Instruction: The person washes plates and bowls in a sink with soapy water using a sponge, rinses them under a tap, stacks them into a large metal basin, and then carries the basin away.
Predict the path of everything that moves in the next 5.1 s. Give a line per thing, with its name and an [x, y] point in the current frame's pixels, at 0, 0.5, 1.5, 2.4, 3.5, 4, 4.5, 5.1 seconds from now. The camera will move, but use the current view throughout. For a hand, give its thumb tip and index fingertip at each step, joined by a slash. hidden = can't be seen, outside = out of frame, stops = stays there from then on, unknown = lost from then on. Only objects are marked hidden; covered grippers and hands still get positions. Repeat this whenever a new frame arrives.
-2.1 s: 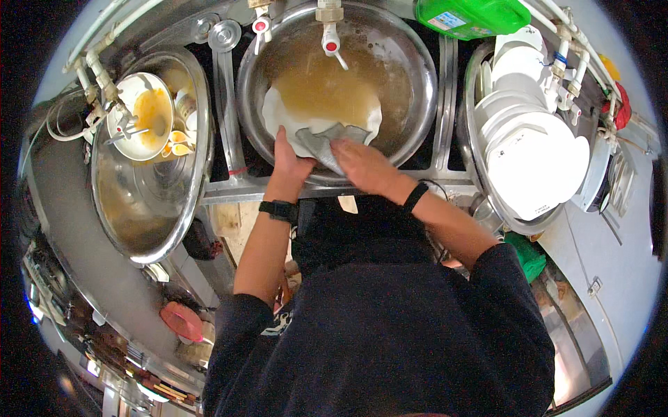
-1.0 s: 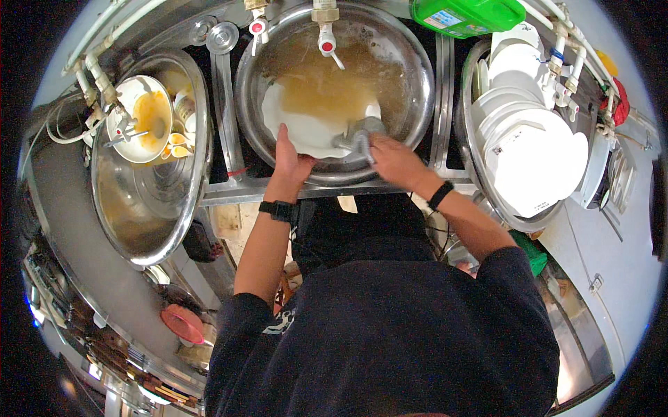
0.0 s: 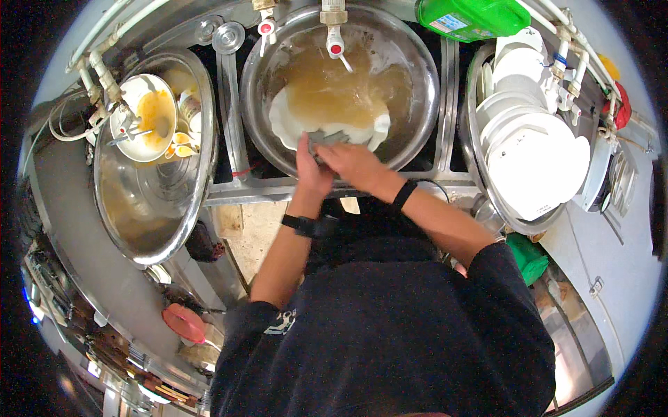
large white scalloped bowl: [329, 117] [331, 121] [333, 134] [344, 139] [340, 112] [351, 112] [324, 115] [315, 120]
grey scouring cloth: [327, 143] [341, 145] [374, 133] [325, 129] hidden hidden [366, 98] [334, 108]
left hand: [298, 134]/[321, 126] [295, 135]/[318, 126] [290, 136]/[308, 132] [297, 148]/[314, 148] [299, 107]/[290, 104] [305, 120]/[319, 116] [281, 133]/[288, 131] [276, 139]/[289, 130]
right hand: [335, 163]/[324, 151] [354, 166]/[344, 153] [383, 156]/[374, 147] [311, 165]/[305, 154] [365, 124]/[358, 125] [390, 104]/[387, 107] [364, 119]/[363, 110] [320, 141]/[321, 119]

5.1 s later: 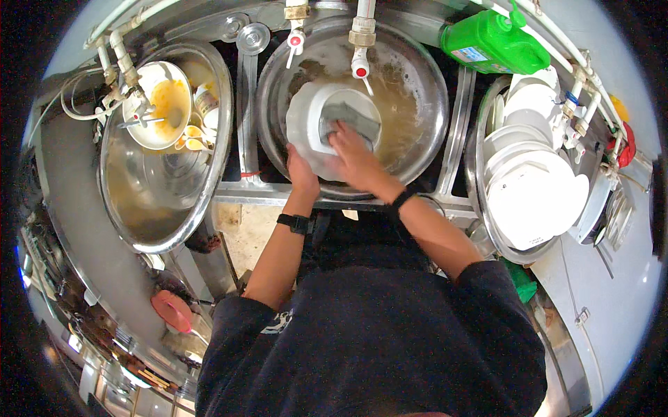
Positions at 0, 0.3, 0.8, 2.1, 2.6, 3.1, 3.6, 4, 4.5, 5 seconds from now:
large white scalloped bowl: [330, 129] [342, 130] [350, 130] [362, 129] [347, 130] [342, 118] [322, 137] [309, 132] [312, 128] [313, 126]
grey scouring cloth: [351, 122] [356, 128] [349, 108] hidden hidden hidden [315, 88] [312, 110] hidden hidden
left hand: [289, 142]/[303, 135] [302, 135]/[319, 128] [318, 123]/[330, 128] [349, 161]/[344, 144] [336, 140]/[329, 136] [348, 138]/[334, 125] [332, 154]/[317, 141] [327, 181]/[325, 169] [317, 182]/[314, 167] [286, 124]/[287, 124]
right hand: [333, 152]/[336, 130] [354, 144]/[353, 137] [342, 150]/[341, 122] [373, 100]/[367, 102] [348, 97]/[345, 96] [349, 123]/[350, 122] [317, 106]/[322, 110] [311, 146]/[321, 130] [343, 112]/[343, 106] [365, 132]/[367, 128]

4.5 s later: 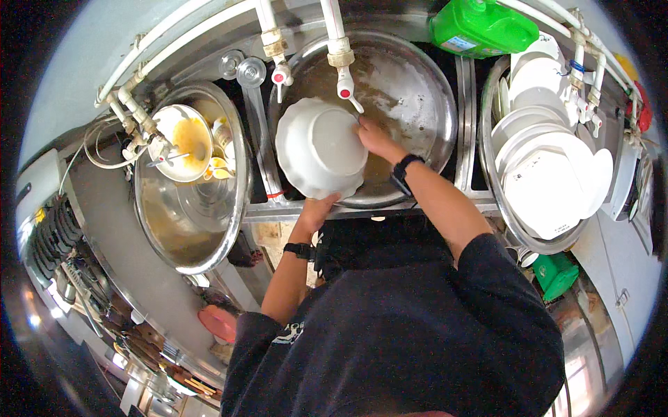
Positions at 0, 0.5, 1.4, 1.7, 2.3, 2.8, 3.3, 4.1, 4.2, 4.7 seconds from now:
large white scalloped bowl: [322, 148] [318, 149] [308, 179] [322, 158] [346, 121] [414, 130] [416, 140] [380, 113] [377, 109] [333, 114]
left hand: [336, 198]/[331, 184] [292, 153]/[294, 152] [281, 189]/[282, 187] [286, 161]/[292, 157] [301, 145]/[315, 134] [341, 113]/[321, 101] [361, 100]/[338, 80] [322, 114]/[303, 107] [311, 114]/[314, 115] [276, 134]/[292, 133]
right hand: [347, 127]/[348, 120] [372, 141]/[375, 136] [342, 92]/[343, 77] [368, 125]/[375, 110] [385, 125]/[387, 109] [459, 137]/[451, 127] [465, 148]/[458, 137] [433, 121]/[417, 112] [424, 117]/[409, 109] [387, 94]/[379, 101]

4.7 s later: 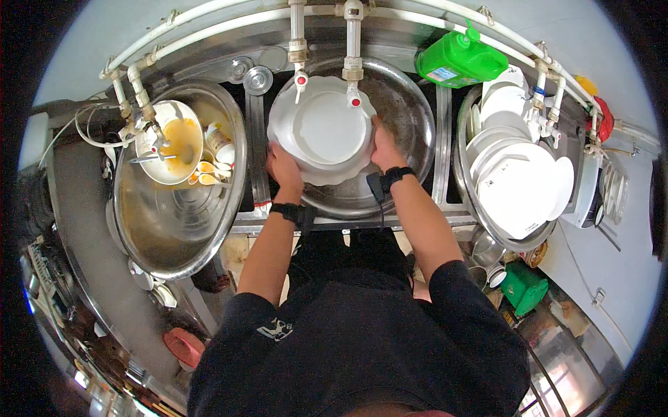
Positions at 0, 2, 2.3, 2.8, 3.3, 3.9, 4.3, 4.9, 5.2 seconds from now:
large white scalloped bowl: [325, 129] [390, 148] [404, 171] [342, 124] [317, 108] [377, 130] [366, 131] [357, 114] [336, 105]
left hand: [271, 141]/[283, 144] [369, 111]/[388, 117] [364, 129]/[385, 138] [307, 150]/[301, 131] [292, 141]/[284, 134] [329, 108]/[318, 90] [361, 123]/[367, 101] [358, 169]/[353, 145] [311, 144]/[305, 122]
right hand: [374, 116]/[365, 123] [393, 177]/[409, 182] [400, 219]/[403, 215] [382, 158]/[394, 138] [358, 120]/[356, 110] [403, 162]/[402, 154] [392, 160]/[392, 150] [380, 146]/[385, 140] [360, 138]/[360, 130]

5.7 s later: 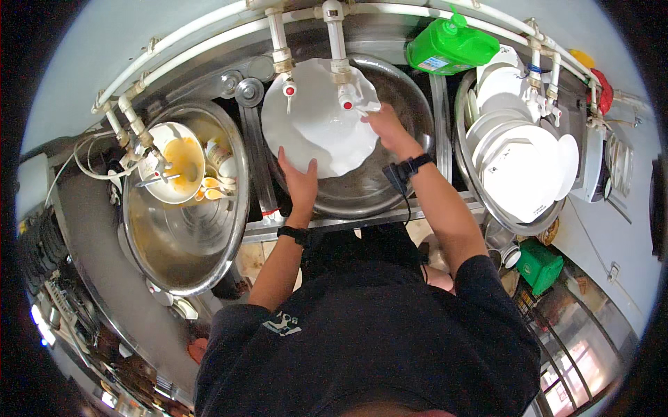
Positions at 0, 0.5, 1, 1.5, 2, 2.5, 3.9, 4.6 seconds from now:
large white scalloped bowl: [320, 118] [335, 122] [421, 121] [452, 143] [528, 158] [523, 159] [562, 204] [583, 170]
white tap handle with red cap: [350, 106] [350, 106] [345, 95] [342, 94] [343, 104] stops
round white plate: [567, 166] [567, 166] [567, 166] [567, 166] [567, 166] [567, 166] [579, 168] [595, 170]
left hand: [313, 160]/[280, 146] [296, 158]/[274, 140] [358, 104]/[337, 86] [341, 112]/[325, 87] [393, 176]/[376, 159] [437, 178]/[428, 159] [562, 137]/[557, 123] [543, 129]/[534, 116]
right hand: [361, 120]/[359, 112] [370, 141]/[368, 133] [449, 166]/[466, 141] [492, 193]/[507, 171] [551, 195]/[555, 182] [548, 190]/[549, 176] [562, 240]/[564, 236] [600, 184]/[606, 176]

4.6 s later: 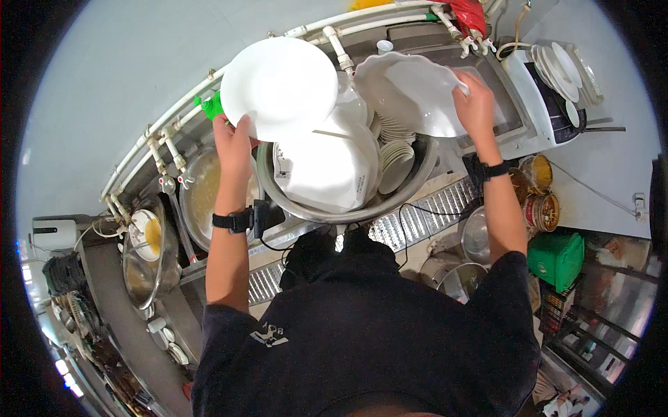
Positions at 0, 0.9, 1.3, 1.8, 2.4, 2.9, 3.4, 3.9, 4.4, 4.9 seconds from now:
large white scalloped bowl: [414, 95] [391, 101] [400, 132] [401, 128] [394, 122] [393, 124] [393, 124] [403, 129] [416, 142] [414, 142]
round white plate: [280, 90] [278, 86] [331, 71] [395, 74] [400, 76] [403, 80] [403, 80] [356, 81] [352, 85] [346, 84]
large metal basin of white dishes: [348, 152] [348, 152] [348, 152] [348, 152] [348, 152] [348, 152] [348, 147] [350, 153] [356, 165] [356, 170]
left hand: [244, 115]/[237, 114] [240, 137]/[231, 138] [280, 125]/[267, 128] [348, 103]/[342, 95] [357, 103]/[351, 90] [363, 142]/[350, 124] [297, 184]/[278, 180] [274, 192]/[276, 196] [279, 203]/[284, 206] [285, 221]/[292, 226]
right hand: [460, 87]/[455, 70] [377, 71]/[370, 74] [394, 97]/[386, 101] [406, 99]/[395, 92] [399, 97]/[385, 69] [419, 114]/[417, 89] [416, 119]/[412, 117] [417, 121]/[415, 117] [431, 134]/[432, 130] [429, 131]/[426, 128]

